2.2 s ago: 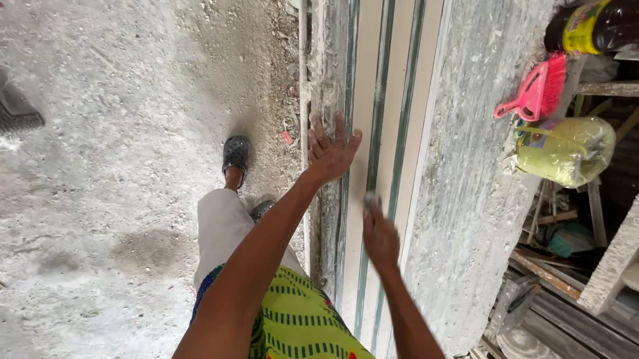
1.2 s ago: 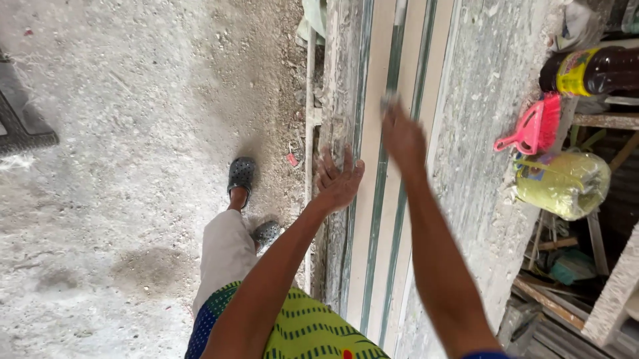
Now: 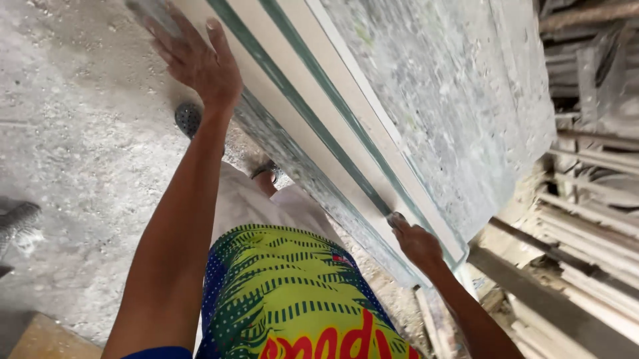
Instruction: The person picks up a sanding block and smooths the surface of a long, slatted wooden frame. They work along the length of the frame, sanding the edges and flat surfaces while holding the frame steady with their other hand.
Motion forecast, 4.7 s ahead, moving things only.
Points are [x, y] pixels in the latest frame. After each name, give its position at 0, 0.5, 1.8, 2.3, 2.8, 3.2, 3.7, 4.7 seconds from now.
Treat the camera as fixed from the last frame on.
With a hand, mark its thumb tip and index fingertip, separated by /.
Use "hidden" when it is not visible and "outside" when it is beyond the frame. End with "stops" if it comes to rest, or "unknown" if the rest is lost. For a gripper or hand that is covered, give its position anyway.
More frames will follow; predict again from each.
small grey sanding block: [394, 218] [423, 197] [421, 171] [408, 146] [396, 124] [414, 164] [419, 167] [390, 125]
left hand: [211, 31]/[169, 9] [298, 54]/[245, 27] [295, 51]/[249, 24] [299, 55]/[253, 25] [301, 54]/[257, 24] [296, 55]/[251, 28] stops
right hand: [394, 231]/[393, 218] [422, 208]/[426, 195] [417, 175]/[417, 162] unknown

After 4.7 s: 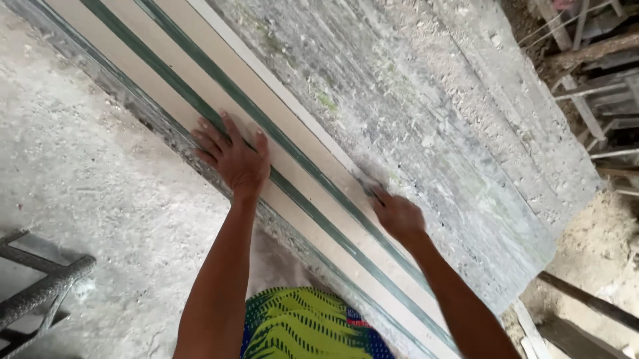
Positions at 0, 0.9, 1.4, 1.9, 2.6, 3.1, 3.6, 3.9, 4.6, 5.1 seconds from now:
small grey sanding block: [370, 188] [364, 184] [347, 164] [354, 165] [327, 150] [323, 134] [320, 126] [326, 143] [316, 136] [327, 149]
right hand: [378, 208]/[380, 194] [368, 197]/[371, 184] [350, 180]/[354, 169] [357, 185]/[361, 174] [331, 161]/[331, 152] [325, 146]/[329, 136] [329, 156]/[332, 146] [327, 157]/[330, 148] [315, 152]/[319, 137] [322, 152]/[328, 142]

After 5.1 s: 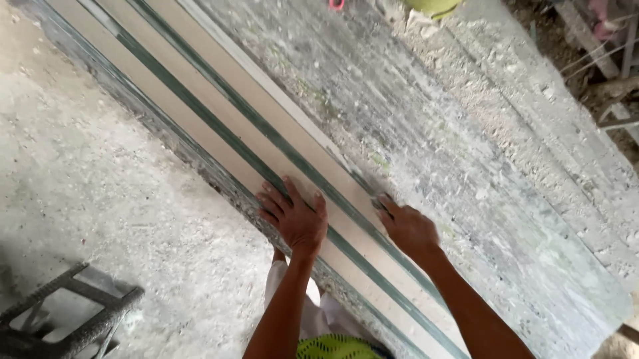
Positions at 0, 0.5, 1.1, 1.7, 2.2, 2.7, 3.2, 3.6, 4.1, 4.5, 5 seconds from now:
small grey sanding block: [380, 200] [394, 210] [439, 244] [374, 172] [516, 314] [451, 282] [478, 301] [461, 288] [452, 275] [390, 197] [360, 176]
right hand: [376, 205]/[380, 193] [388, 211]/[388, 195] [441, 252]/[434, 240] [376, 186]/[375, 188] [514, 328]/[513, 314] [461, 304]/[459, 290] [486, 321]/[484, 305] [468, 305]/[465, 288] [451, 285]/[450, 268] [388, 207]/[389, 193] [355, 181]/[359, 166]

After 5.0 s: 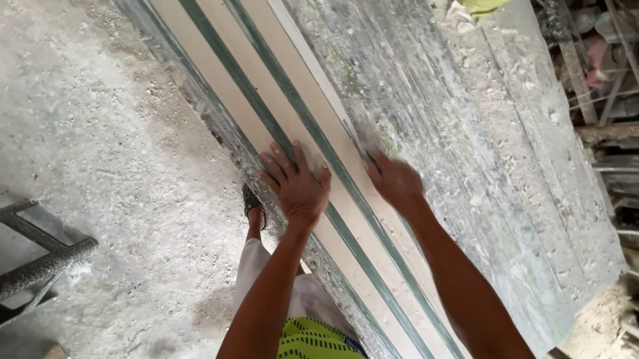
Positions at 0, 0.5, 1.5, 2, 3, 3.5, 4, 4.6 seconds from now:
small grey sanding block: [369, 159] [383, 176] [344, 111] [323, 67] [312, 68] [300, 36] [281, 4] outside
left hand: [323, 166]/[293, 141] [281, 83]/[247, 56] [279, 74]/[244, 49] [276, 69]/[242, 45] [275, 70]/[241, 46] [278, 73]/[245, 49] [274, 71]/[242, 46] [272, 70]/[240, 45]
right hand: [364, 163]/[369, 149] [374, 178]/[383, 166] [341, 122]/[349, 109] [321, 70]/[327, 72] [320, 86]/[321, 79] [306, 52]/[307, 47] [284, 15]/[291, 15] [275, 8]/[282, 6]

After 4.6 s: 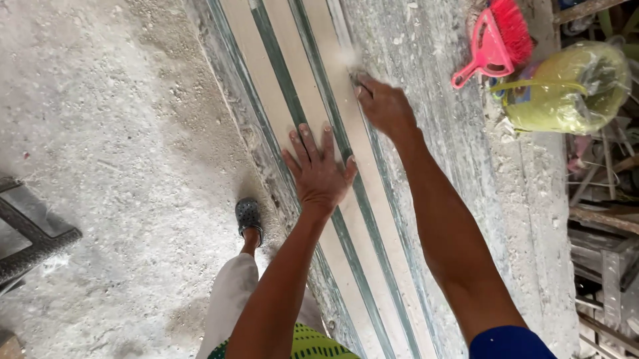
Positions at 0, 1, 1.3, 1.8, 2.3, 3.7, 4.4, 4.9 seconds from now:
small grey sanding block: [359, 79] [356, 66] [378, 146] [377, 137] [369, 110] outside [350, 28] outside
left hand: [350, 158]/[324, 127] [351, 157]/[324, 126] [351, 160]/[324, 130] [350, 160]/[323, 132] [349, 161]/[322, 132] outside outside outside
right hand: [362, 98]/[364, 91] [357, 82]/[361, 73] [372, 149]/[375, 136] [369, 125]/[372, 109] [362, 109]/[365, 94] outside [344, 31]/[350, 20] outside

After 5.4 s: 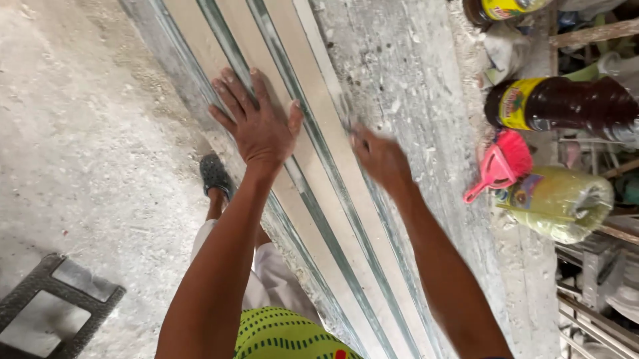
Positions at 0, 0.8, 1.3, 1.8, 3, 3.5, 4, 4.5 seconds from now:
small grey sanding block: [356, 134] [346, 137] [342, 127] [344, 112] [315, 17] [335, 56] [400, 233] [386, 201]
right hand: [357, 146]/[358, 135] [343, 146]/[347, 131] [340, 136]/[345, 122] [337, 115]/[343, 100] [320, 42]/[323, 27] [331, 64]/[338, 54] [397, 237]/[398, 222] [382, 211]/[385, 196]

